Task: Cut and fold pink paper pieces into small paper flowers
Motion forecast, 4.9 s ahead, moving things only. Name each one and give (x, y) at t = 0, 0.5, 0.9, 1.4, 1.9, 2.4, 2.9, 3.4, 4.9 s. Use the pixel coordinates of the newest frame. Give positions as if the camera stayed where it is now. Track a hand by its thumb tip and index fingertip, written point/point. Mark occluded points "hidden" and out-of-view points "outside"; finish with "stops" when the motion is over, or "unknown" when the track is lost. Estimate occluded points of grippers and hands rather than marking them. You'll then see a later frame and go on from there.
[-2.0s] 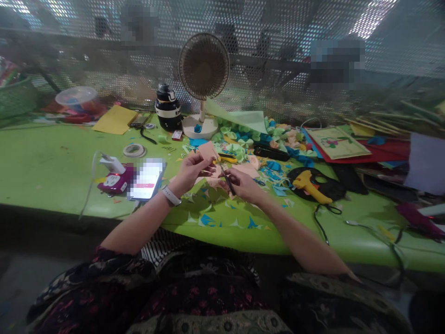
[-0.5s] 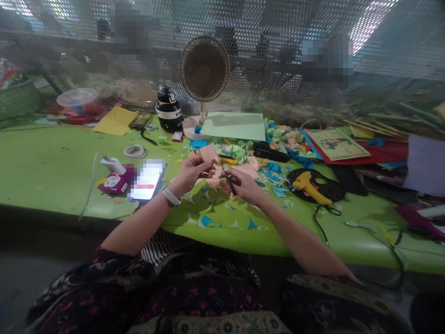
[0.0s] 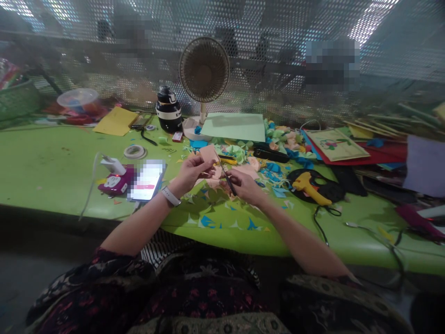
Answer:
small pink paper square: (209, 153) (207, 154) (207, 155) (208, 156) (208, 157) (209, 158) (210, 160) (208, 162) (209, 164)
left hand: (217, 162)/(209, 167) (215, 158)/(211, 161) (214, 156)/(207, 162) (214, 158)/(207, 163) (215, 158)/(207, 165) (216, 160)/(211, 165) (217, 161)/(212, 165) (213, 158)/(212, 158) (211, 159)/(211, 160)

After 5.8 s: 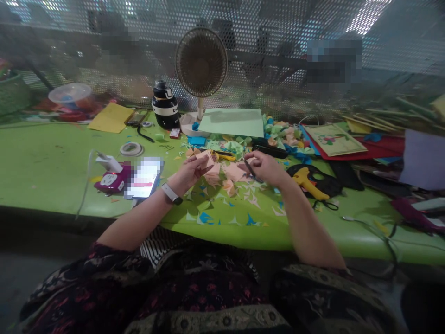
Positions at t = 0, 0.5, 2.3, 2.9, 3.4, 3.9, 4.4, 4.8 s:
dark-handled scissors: (249, 168) (267, 167) hidden (267, 169) stops
small pink paper square: (204, 159) (205, 159) hidden (176, 157) stops
thin pink paper strip: hidden hidden (243, 155) (229, 156) (226, 180) (218, 162) stops
slim blue quilling tool: hidden (249, 176) (249, 176) (249, 176) (249, 176) (249, 176) (257, 166) (227, 169)
left hand: (208, 157)/(206, 157) (206, 157)/(206, 157) (186, 154)/(182, 154) (216, 161)/(216, 154) (222, 182)/(219, 185) (215, 161)/(214, 164) stops
right hand: (236, 168)/(241, 163) (264, 167)/(270, 163) (239, 154)/(246, 157) (232, 164)/(235, 166) (230, 186)/(233, 184) (255, 170)/(256, 169) (259, 169)/(256, 167) (227, 173)/(226, 170)

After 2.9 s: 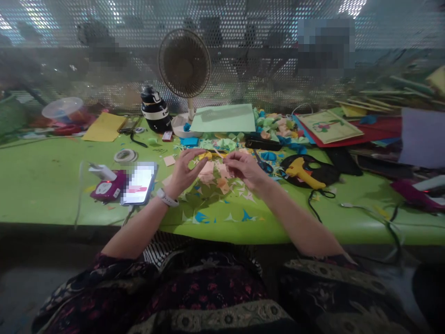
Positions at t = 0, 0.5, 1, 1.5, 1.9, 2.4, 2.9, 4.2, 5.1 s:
thin pink paper strip: (218, 154) (218, 178) (209, 161) (210, 160) (210, 159) (211, 156) (212, 160) (219, 167) (217, 164)
slim blue quilling tool: (242, 172) (242, 172) (242, 172) (250, 162) (219, 167) (219, 166) (219, 169) (224, 164) (222, 164)
left hand: (206, 160)/(206, 153) (214, 180)/(212, 184) (206, 160)/(206, 163) (204, 159)/(205, 162) (205, 158)/(206, 160) (208, 162)/(211, 158) (208, 160)/(209, 163) (216, 172)/(215, 168) (213, 169)/(215, 169)
right hand: (222, 162)/(227, 164) (222, 183)/(226, 182) (248, 165)/(249, 165) (253, 164)/(249, 162) (219, 171)/(218, 168) (218, 171)/(215, 168) (217, 175)/(214, 170) (219, 159)/(221, 164) (218, 160)/(221, 166)

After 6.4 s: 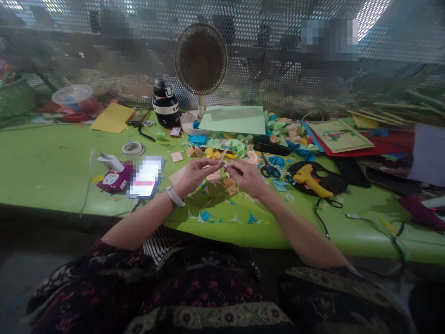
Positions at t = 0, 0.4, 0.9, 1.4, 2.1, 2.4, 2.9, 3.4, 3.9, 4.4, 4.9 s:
left hand: (221, 166)/(221, 166) (221, 166)/(221, 165) (221, 167)/(221, 166) (221, 168)/(221, 167) (215, 159)/(213, 160) (215, 160)/(214, 157) (215, 160)/(211, 161) (215, 160)/(213, 160) (215, 159)/(212, 159) (215, 160)/(210, 162) (215, 160)/(213, 159)
right hand: (226, 169)/(226, 174) (226, 169)/(227, 175) (226, 169)/(228, 175) (224, 170)/(227, 178) (218, 174)/(220, 168) (222, 169)/(218, 168) (218, 175)/(217, 170) (221, 172)/(220, 172) (221, 169)/(222, 170) (218, 174)/(222, 170) (222, 170)/(224, 172)

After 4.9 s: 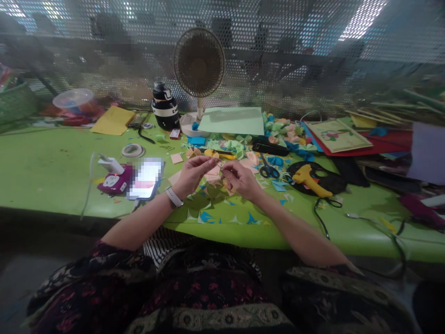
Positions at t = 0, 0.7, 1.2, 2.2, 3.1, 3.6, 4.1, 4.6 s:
thin pink paper strip: (218, 160) (217, 159) (214, 157) (227, 167) (221, 161) (222, 158) (222, 159) (221, 163)
slim blue quilling tool: (227, 171) (226, 171) (233, 163) (237, 163) (230, 166) (230, 167) stops
left hand: (214, 161)/(212, 161) (212, 160)/(209, 162) (206, 153)/(204, 157) (226, 177)/(227, 171) (218, 164)/(218, 163) (218, 165)/(219, 163) (219, 166)/(218, 165) (218, 167)/(217, 167)
right hand: (221, 171)/(223, 172) (220, 172)/(222, 173) (229, 164)/(229, 165) (227, 164)/(230, 165) (228, 159)/(229, 172) (223, 164)/(229, 175) (223, 166)/(227, 176) (221, 168)/(226, 179)

